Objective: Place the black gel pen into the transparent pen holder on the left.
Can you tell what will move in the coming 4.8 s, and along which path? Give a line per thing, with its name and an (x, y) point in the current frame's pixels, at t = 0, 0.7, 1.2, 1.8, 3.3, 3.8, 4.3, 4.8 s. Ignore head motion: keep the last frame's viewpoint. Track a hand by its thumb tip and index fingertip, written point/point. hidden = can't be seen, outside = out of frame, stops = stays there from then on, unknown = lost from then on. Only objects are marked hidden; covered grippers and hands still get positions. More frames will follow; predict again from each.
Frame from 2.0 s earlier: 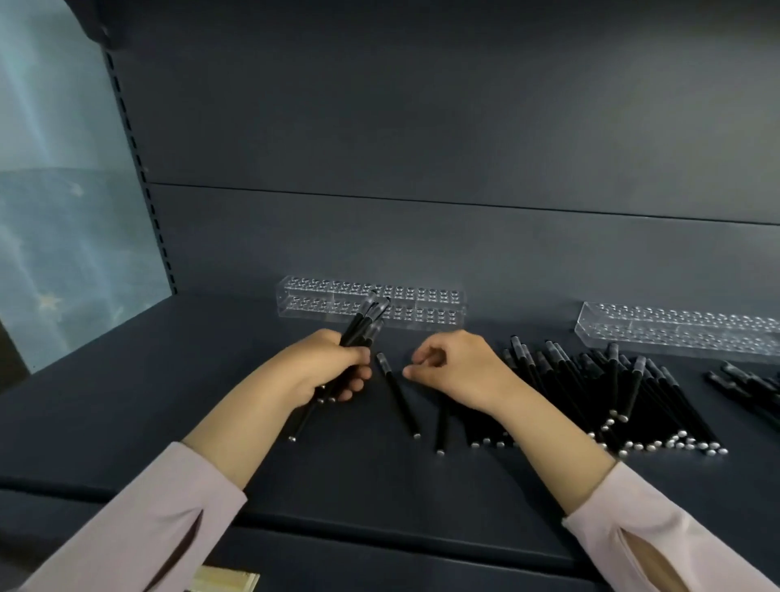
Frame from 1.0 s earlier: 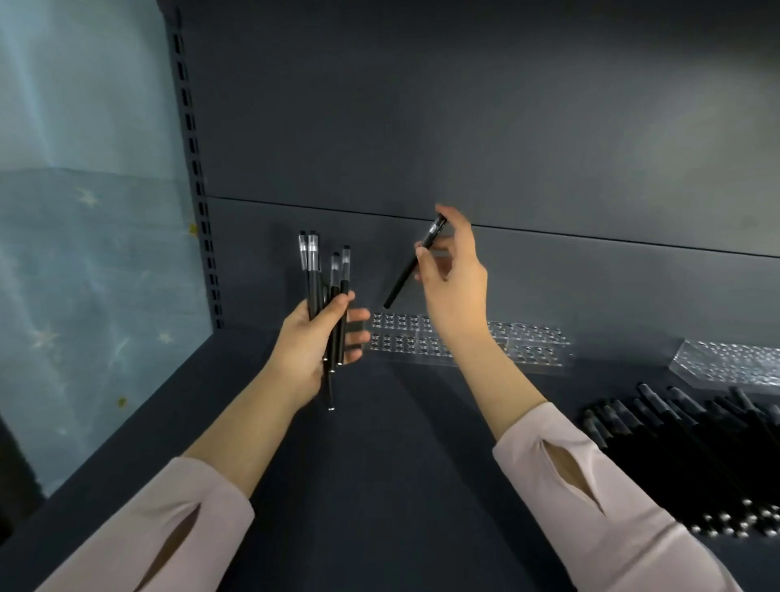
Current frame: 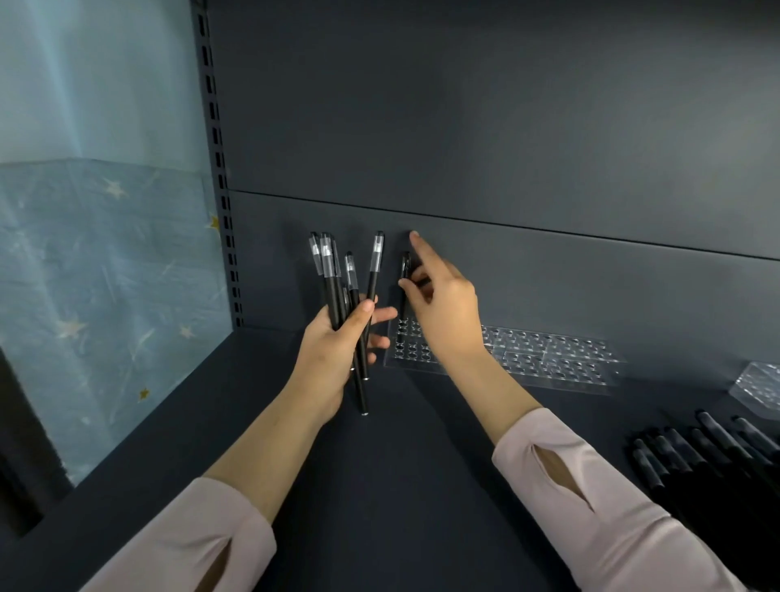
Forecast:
bunch of black gel pens: (345, 315) (348, 314) (357, 317) (369, 312) (375, 299) (397, 307) (382, 302) (382, 308)
black gel pen: (372, 283) (466, 257) (444, 278) (425, 297) stops
black gel pen: hidden hidden hidden hidden (396, 309) (413, 306) (510, 269) (467, 289)
left hand: (369, 301)/(371, 301) (374, 300)/(383, 308) (382, 306)/(391, 314) (395, 299)/(397, 302) (394, 290)/(399, 289) (415, 307)/(427, 306) (394, 302)/(408, 308) (392, 305)/(402, 314)
right hand: (406, 277)/(415, 232) (478, 229)/(511, 211) (443, 253)/(465, 234) (439, 262)/(433, 246) (455, 279)/(448, 247) (421, 280)/(418, 281) (536, 245)/(559, 228) (471, 271)/(485, 247)

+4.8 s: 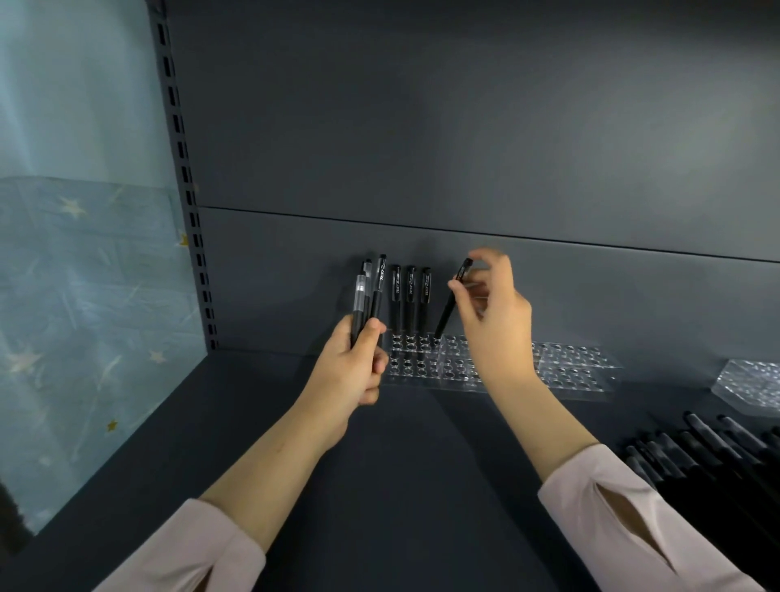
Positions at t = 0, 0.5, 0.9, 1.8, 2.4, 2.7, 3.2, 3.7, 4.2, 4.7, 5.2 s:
bunch of black gel pens: (366, 323) (375, 320) (390, 329) (377, 338) (378, 336) (384, 338) hidden hidden hidden hidden hidden
black gel pen: (452, 300) (437, 316) stops
black gel pen: hidden (394, 298) (422, 296) (465, 299) (452, 314) stops
black gel pen: hidden hidden hidden (394, 319) (401, 316) (427, 304) (493, 290) (467, 318) stops
black gel pen: hidden hidden hidden hidden hidden hidden (382, 335) (383, 337) (394, 337) (478, 288) (496, 295)
left hand: (376, 320)/(387, 329) (384, 322)/(399, 320) (403, 325)/(418, 329) (388, 326)/(398, 335) (392, 323)/(405, 333) (403, 324)/(413, 337) (388, 314)/(404, 344) (384, 328)/(392, 348) (391, 333)/(400, 337) (422, 368)/(422, 338) (427, 386)/(423, 333)
right hand: (455, 282)/(468, 257) (445, 282)/(446, 257) (427, 276)/(439, 257) (470, 286)/(479, 255) (449, 283)/(452, 265) (442, 280)/(436, 275) (514, 263)/(516, 238) (475, 290)/(474, 266) (443, 284)/(437, 275) (499, 257)/(496, 252) (508, 268)/(511, 251)

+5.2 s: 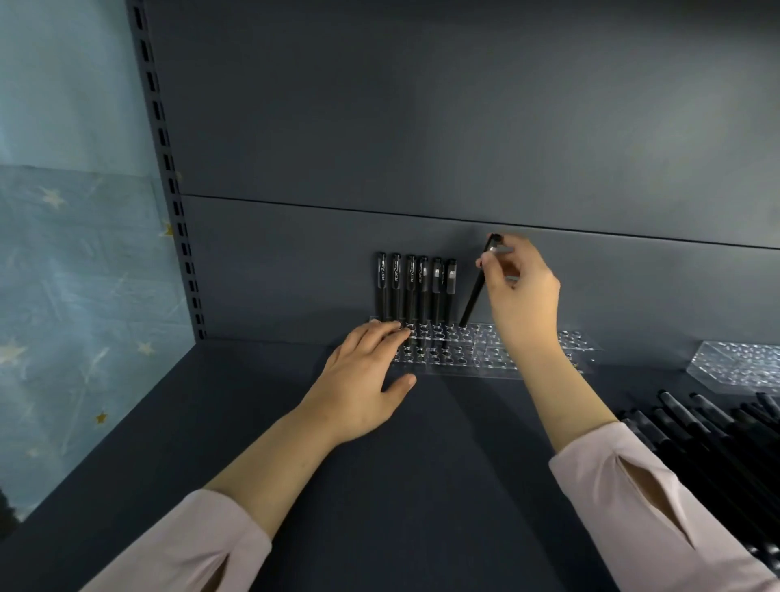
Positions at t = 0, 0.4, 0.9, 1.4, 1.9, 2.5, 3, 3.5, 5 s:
black gel pen: (480, 281) (465, 298) stops
bunch of black gel pens: hidden hidden hidden (642, 467) (656, 467) (647, 474) (545, 423) (421, 340) (416, 345)
black gel pen: hidden hidden hidden hidden hidden hidden (556, 408) (521, 283) (462, 303)
left hand: (413, 370)/(409, 319) (412, 370)/(408, 319) (532, 424)/(515, 414) (718, 458)/(586, 425) (682, 477)/(618, 450) (665, 480)/(622, 450) (582, 412)/(572, 412) (441, 313)/(437, 326) (438, 319)/(439, 319)
right hand: (491, 254)/(493, 237) (471, 271)/(471, 247) (584, 313)/(581, 298) (704, 387)/(693, 387) (704, 382)/(705, 391) (720, 380)/(705, 386) (606, 371)/(605, 378) (534, 261)/(541, 211) (480, 288)/(477, 250)

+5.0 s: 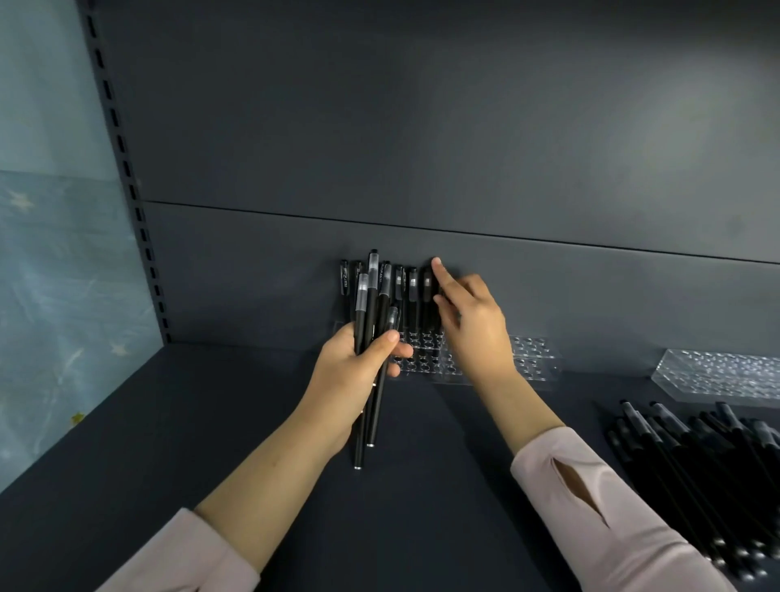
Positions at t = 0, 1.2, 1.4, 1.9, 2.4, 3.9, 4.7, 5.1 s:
bunch of black gel pens: (369, 354) (363, 357) (372, 359) (376, 362) (387, 359) (389, 349) stops
black gel pen: hidden (487, 291) (476, 295) (456, 314) hidden hidden (457, 317) (457, 317)
black gel pen: hidden hidden (399, 321) (409, 325) (429, 327) hidden (469, 317) (469, 317)
black gel pen: hidden hidden hidden hidden hidden (414, 328) (515, 298) (493, 307)
left hand: (393, 328)/(395, 328) (385, 335)/(391, 343) (390, 341)/(398, 346) (399, 339)/(406, 343) (415, 341)/(425, 346) (408, 342)/(426, 355) (399, 348)/(417, 357) (399, 348)/(416, 353)
right hand: (442, 296)/(439, 258) (512, 266)/(522, 254) (493, 270)/(497, 255) (465, 292)/(465, 265) (439, 298)/(452, 275) (425, 301)/(423, 295) (549, 274)/(560, 262) (507, 284)/(507, 268)

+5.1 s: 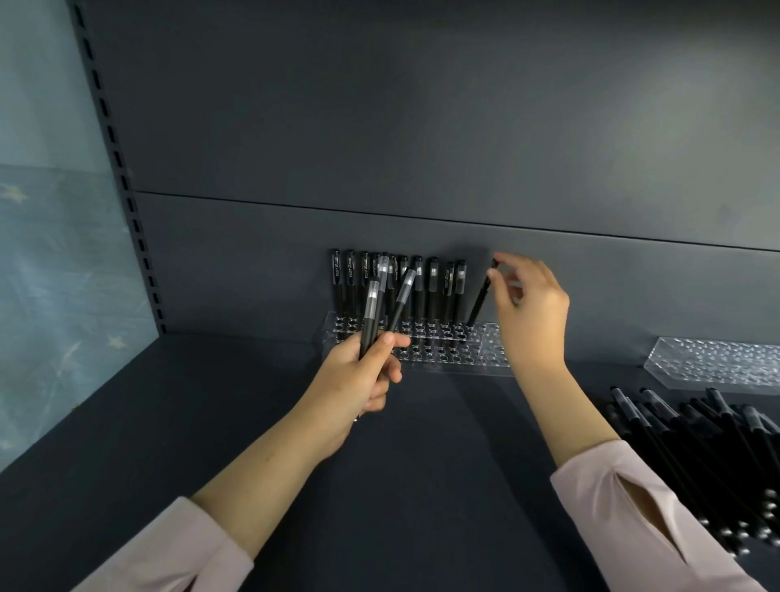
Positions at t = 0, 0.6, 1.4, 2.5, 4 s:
bunch of black gel pens: (374, 336) (385, 336) (379, 338) (390, 341) hidden
black gel pen: (483, 294) (477, 299) (471, 306) stops
black gel pen: (397, 314) (415, 309) (524, 287) hidden (483, 308)
black gel pen: hidden hidden hidden (408, 318) (499, 304)
left hand: (389, 334)/(406, 340) (400, 335)/(417, 343) (396, 338)/(415, 350) (404, 336)/(429, 347) (392, 337)/(405, 342)
right hand: (497, 271)/(496, 255) (430, 281)/(430, 269) (551, 266)/(561, 247) (476, 271)/(466, 264) (508, 280)/(510, 259)

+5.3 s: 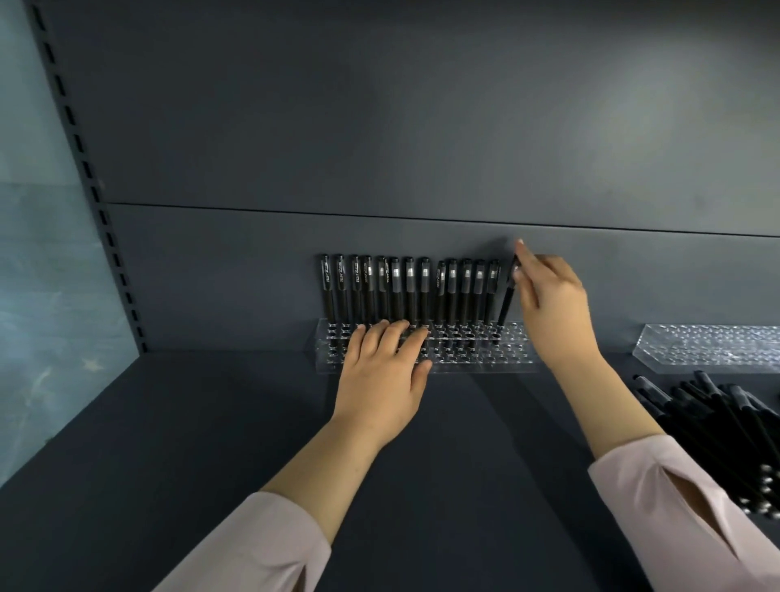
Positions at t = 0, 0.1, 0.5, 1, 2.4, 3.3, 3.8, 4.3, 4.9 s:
bunch of black gel pens: hidden hidden hidden (623, 443) (632, 446) (490, 399) (467, 409) (463, 401) (460, 391)
black gel pen: hidden hidden hidden hidden hidden (569, 294) (551, 282) (524, 301) (534, 294)
black gel pen: hidden hidden hidden hidden hidden hidden hidden (476, 397) (482, 376)
left hand: (426, 354)/(422, 321) (425, 354)/(421, 320) (449, 365)/(445, 332) (681, 420)/(599, 393) (671, 427)/(636, 420) (528, 349)/(530, 357) (487, 348)/(491, 358) (489, 342)/(494, 358) (488, 326)/(491, 336)
right hand: (524, 272)/(521, 242) (511, 287)/(509, 251) (521, 290)/(529, 257) (696, 362)/(684, 358) (714, 347)/(698, 354) (605, 265)/(627, 257) (571, 260)/(582, 239) (533, 281)/(528, 257) (501, 315)/(498, 310)

